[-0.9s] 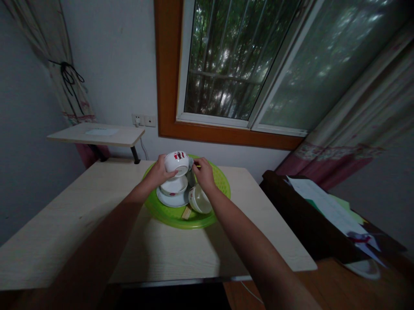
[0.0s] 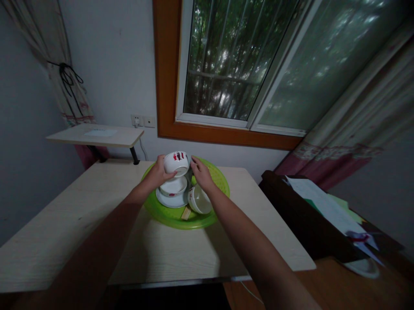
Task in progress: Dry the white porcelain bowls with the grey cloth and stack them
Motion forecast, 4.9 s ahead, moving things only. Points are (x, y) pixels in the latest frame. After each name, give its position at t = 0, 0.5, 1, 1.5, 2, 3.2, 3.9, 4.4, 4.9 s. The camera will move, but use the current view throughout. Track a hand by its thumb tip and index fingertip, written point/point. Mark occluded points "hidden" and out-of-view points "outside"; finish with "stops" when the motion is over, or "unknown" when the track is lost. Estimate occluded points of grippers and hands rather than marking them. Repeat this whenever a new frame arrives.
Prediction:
left hand: (176, 173)/(167, 158) (174, 168)/(165, 156) (178, 173)/(176, 157) (176, 166)/(168, 156) (176, 169)/(168, 158) (177, 171)/(171, 160) (177, 172)/(172, 160) (178, 174)/(174, 162) (177, 169)/(168, 158)
right hand: (191, 162)/(188, 157) (182, 168)/(190, 153) (185, 171)/(186, 152) (188, 165)/(184, 156) (188, 164)/(188, 155) (183, 170)/(183, 154) (189, 165)/(189, 154) (182, 171)/(180, 156) (185, 172)/(188, 158)

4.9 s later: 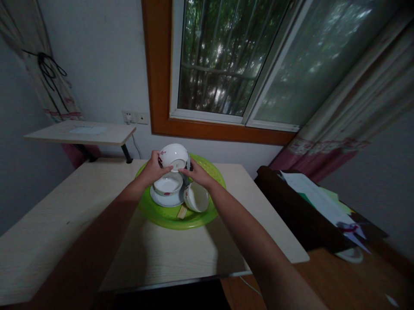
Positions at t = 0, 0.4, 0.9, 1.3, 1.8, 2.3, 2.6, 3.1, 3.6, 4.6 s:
grey cloth: (188, 165) (189, 164) (189, 163) (183, 162) (183, 162) (176, 162) (185, 165) (179, 161) (175, 162) (180, 162)
right hand: (180, 170)/(183, 155) (182, 169)/(187, 151) (183, 169)/(187, 150) (181, 168)/(181, 152) (185, 167)/(178, 154) (182, 169)/(173, 158) (186, 164)/(181, 154) (183, 167)/(175, 156) (181, 170)/(170, 159) (180, 166)/(177, 154)

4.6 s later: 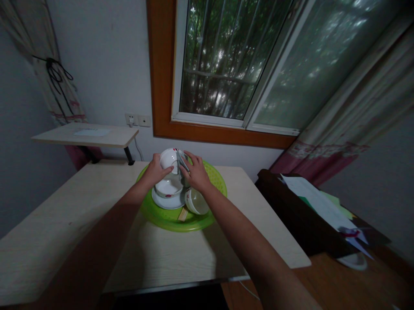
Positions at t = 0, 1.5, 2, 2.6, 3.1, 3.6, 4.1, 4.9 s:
grey cloth: (181, 164) (180, 169) (179, 169) (177, 165) (181, 169) (186, 170) stops

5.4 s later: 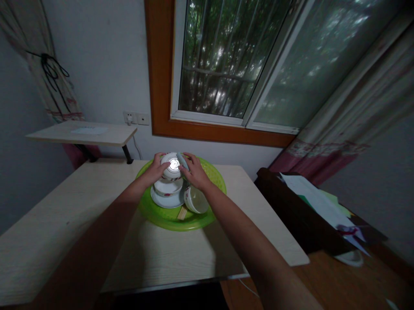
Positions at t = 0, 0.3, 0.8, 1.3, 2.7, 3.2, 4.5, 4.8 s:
grey cloth: (183, 164) (177, 165) (179, 166) (177, 170) (174, 168) (175, 171) (173, 168) (173, 167)
left hand: (169, 163)/(165, 155) (168, 162)/(165, 155) (166, 161)/(162, 154) (167, 163)/(163, 155) (167, 164)/(163, 157) (165, 161)/(156, 153) (166, 162)/(159, 155) (166, 162)/(159, 155)
right hand: (180, 167)/(179, 156) (175, 173)/(172, 160) (175, 172)/(175, 159) (178, 170)/(175, 162) (177, 173)/(172, 163) (179, 170)/(177, 164) (177, 173)/(174, 159) (176, 173)/(175, 157)

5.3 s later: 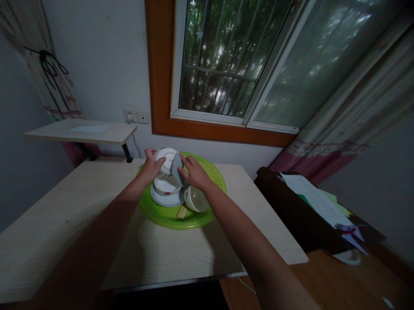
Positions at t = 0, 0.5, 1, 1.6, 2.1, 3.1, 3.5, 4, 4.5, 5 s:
right hand: (179, 169)/(179, 155) (176, 176)/(182, 153) (178, 173)/(179, 153) (182, 170)/(178, 155) (177, 175)/(178, 154) (184, 164)/(181, 155) (180, 168)/(181, 156) (173, 173)/(181, 152) (171, 174)/(179, 151) (180, 168)/(185, 152)

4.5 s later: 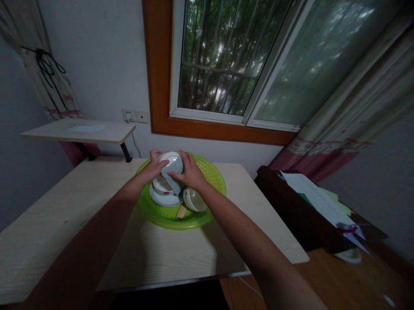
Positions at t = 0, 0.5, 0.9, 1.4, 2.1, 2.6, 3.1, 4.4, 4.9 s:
white porcelain bowl with red and black pattern: (170, 164) (169, 165) (170, 167) (172, 169) (173, 168) (177, 169) stops
grey cloth: (173, 172) (181, 172) (183, 174) (184, 175) (185, 175) (190, 168) (190, 161) stops
left hand: (167, 162)/(160, 153) (165, 159)/(159, 153) (165, 159)/(160, 152) (168, 162)/(162, 154) (169, 163)/(163, 154) (174, 169)/(170, 153) (176, 172)/(172, 156) stops
right hand: (170, 174)/(178, 150) (179, 167)/(184, 151) (185, 161)/(190, 151) (186, 160)/(187, 161) (184, 161)/(186, 158) (189, 157)/(189, 156) (186, 161)/(190, 154) (189, 157)/(192, 152) (187, 161)/(190, 151)

